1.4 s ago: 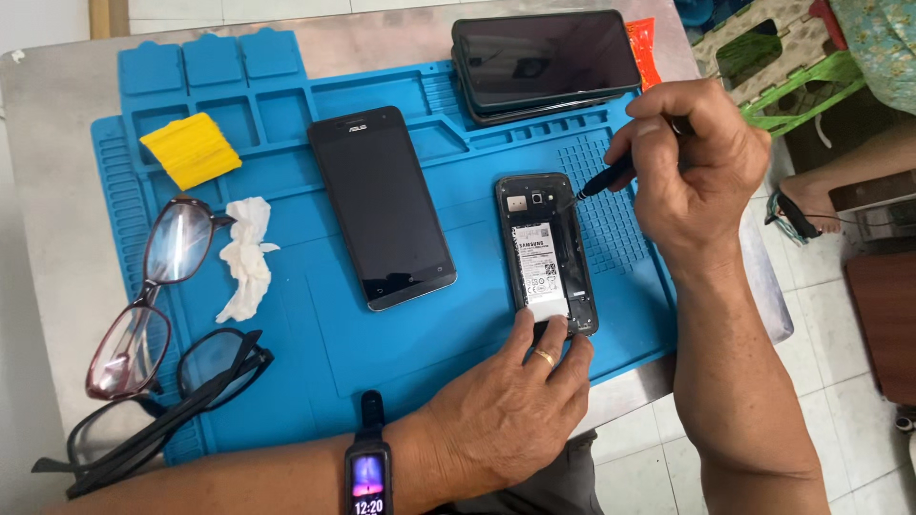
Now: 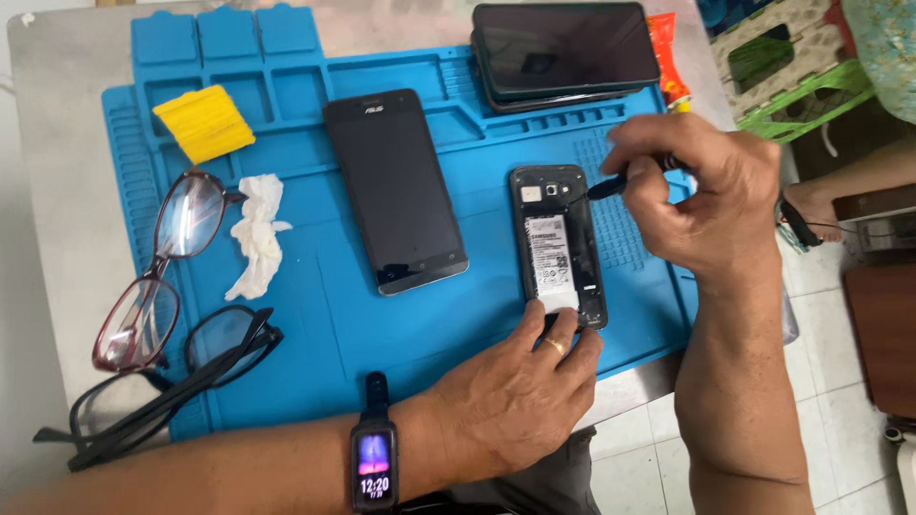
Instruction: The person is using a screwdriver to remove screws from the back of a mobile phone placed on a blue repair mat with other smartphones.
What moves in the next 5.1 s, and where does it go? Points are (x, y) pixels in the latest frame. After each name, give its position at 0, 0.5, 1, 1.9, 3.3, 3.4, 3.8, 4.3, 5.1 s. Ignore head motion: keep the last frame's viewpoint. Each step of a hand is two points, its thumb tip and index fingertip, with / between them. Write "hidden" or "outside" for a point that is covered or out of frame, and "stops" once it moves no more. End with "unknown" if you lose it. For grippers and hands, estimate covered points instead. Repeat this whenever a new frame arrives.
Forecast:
black precision screwdriver: (627, 177) (634, 149) (639, 131) (633, 158) stops
left hand: (581, 403)/(587, 366) (588, 381)/(566, 389) (580, 387)/(560, 389) (582, 383)/(556, 381) (576, 463)/(595, 377) (574, 461)/(594, 377) (580, 456)/(597, 374) (579, 452)/(595, 376) (574, 450)/(593, 375)

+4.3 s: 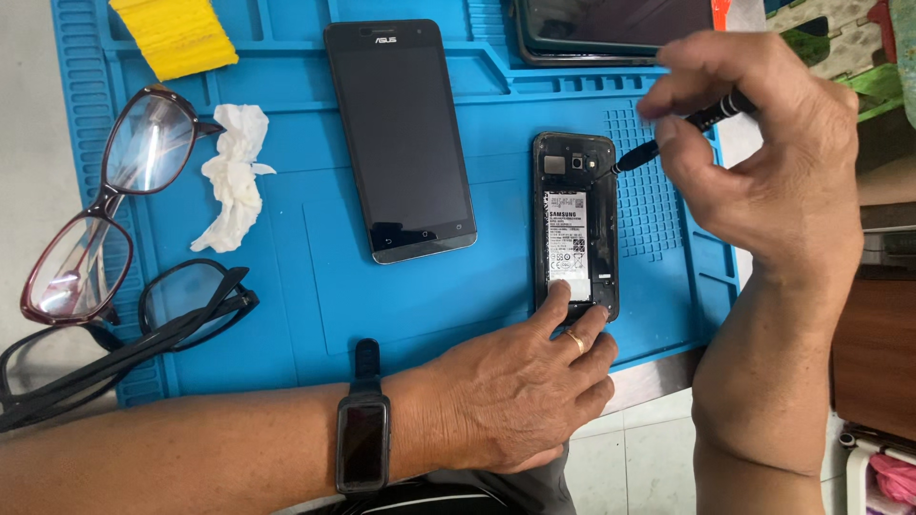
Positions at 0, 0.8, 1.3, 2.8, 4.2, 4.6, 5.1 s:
black precision screwdriver: (681, 132) (684, 137) (681, 128) (702, 113) (700, 106) (701, 109) (698, 119)
right hand: (674, 119)/(668, 61) (663, 95)/(678, 86) (669, 111)/(679, 52) (740, 55)/(704, 54) (713, 56)/(710, 51) (719, 55)/(709, 54) (718, 87)/(689, 67)

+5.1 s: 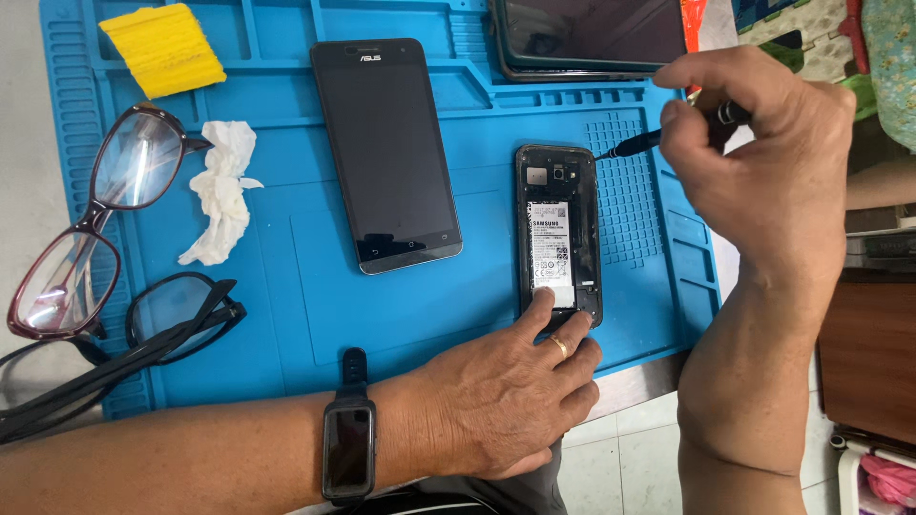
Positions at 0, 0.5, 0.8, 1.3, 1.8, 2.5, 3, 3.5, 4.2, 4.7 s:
right hand: (691, 103)/(663, 85) (690, 104)/(670, 57) (660, 75)/(667, 48) (662, 76)/(657, 47) (673, 89)/(666, 53) (679, 78)/(689, 47) (669, 80)/(655, 67) (681, 103)/(675, 54) (684, 75)/(681, 54) (675, 89)/(672, 69)

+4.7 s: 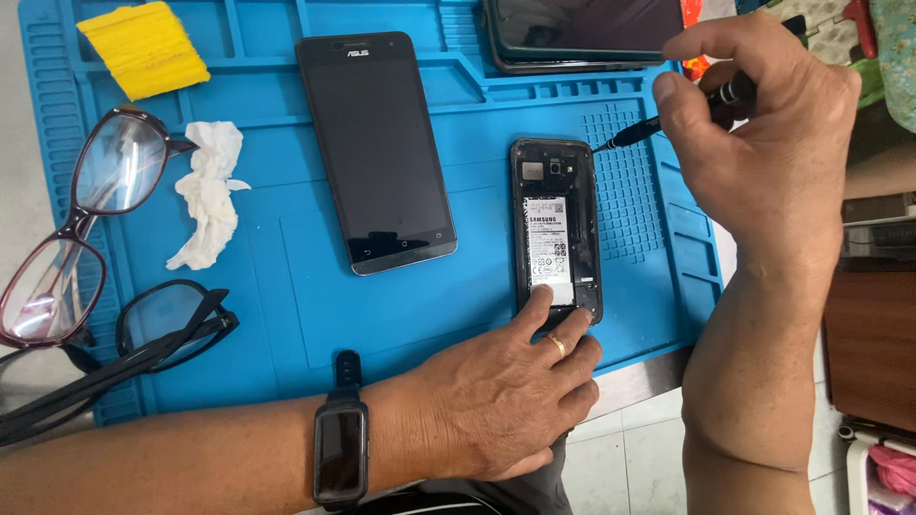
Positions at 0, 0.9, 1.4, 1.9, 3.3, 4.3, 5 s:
black precision screwdriver: (674, 117) (669, 120) (674, 118) (677, 115) (680, 112) (664, 122) (658, 128)
right hand: (675, 78)/(672, 57) (673, 95)/(659, 53) (690, 95)/(670, 44) (688, 91)/(673, 49) (667, 61)/(681, 39) (656, 90)/(647, 54) (639, 97)/(636, 65)

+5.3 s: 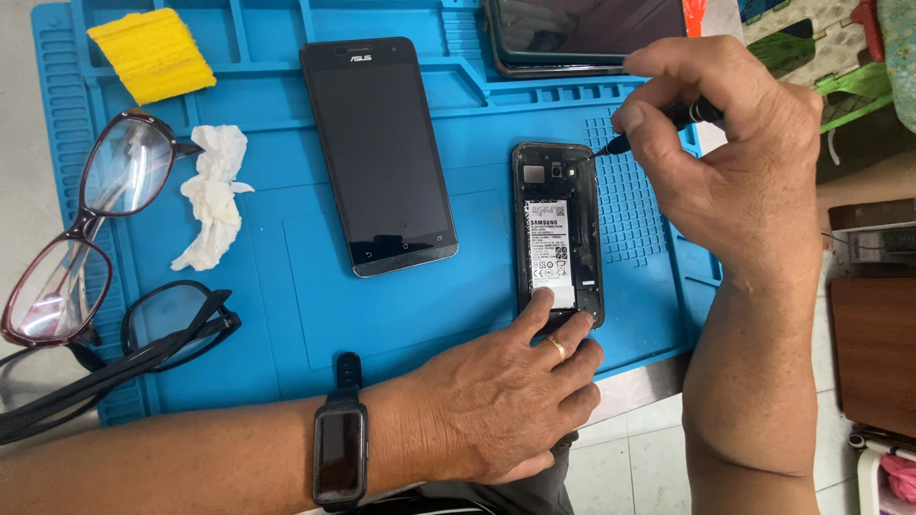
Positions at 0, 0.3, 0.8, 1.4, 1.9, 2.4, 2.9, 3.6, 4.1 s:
black precision screwdriver: (655, 132) (657, 130) (656, 130) (663, 127) (650, 136) (667, 131) (679, 119) stops
right hand: (634, 101)/(633, 70) (644, 101)/(636, 67) (658, 110)/(630, 67) (654, 101)/(647, 54) (640, 120)/(628, 82) (658, 86)/(655, 63) (665, 73)/(676, 58) (669, 72)/(679, 42) (685, 61)/(691, 44)

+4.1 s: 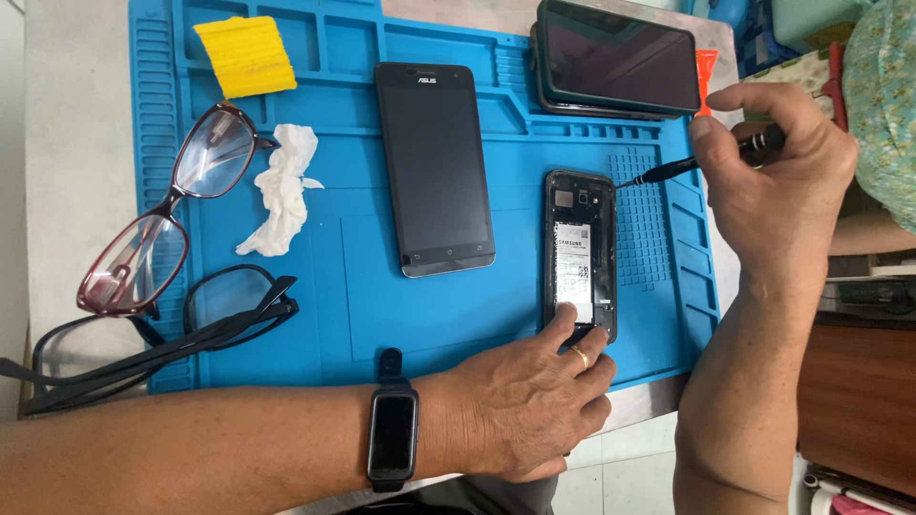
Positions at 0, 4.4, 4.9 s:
right hand: (706, 117)/(713, 103) (702, 145)/(722, 89) (707, 136)/(709, 92)

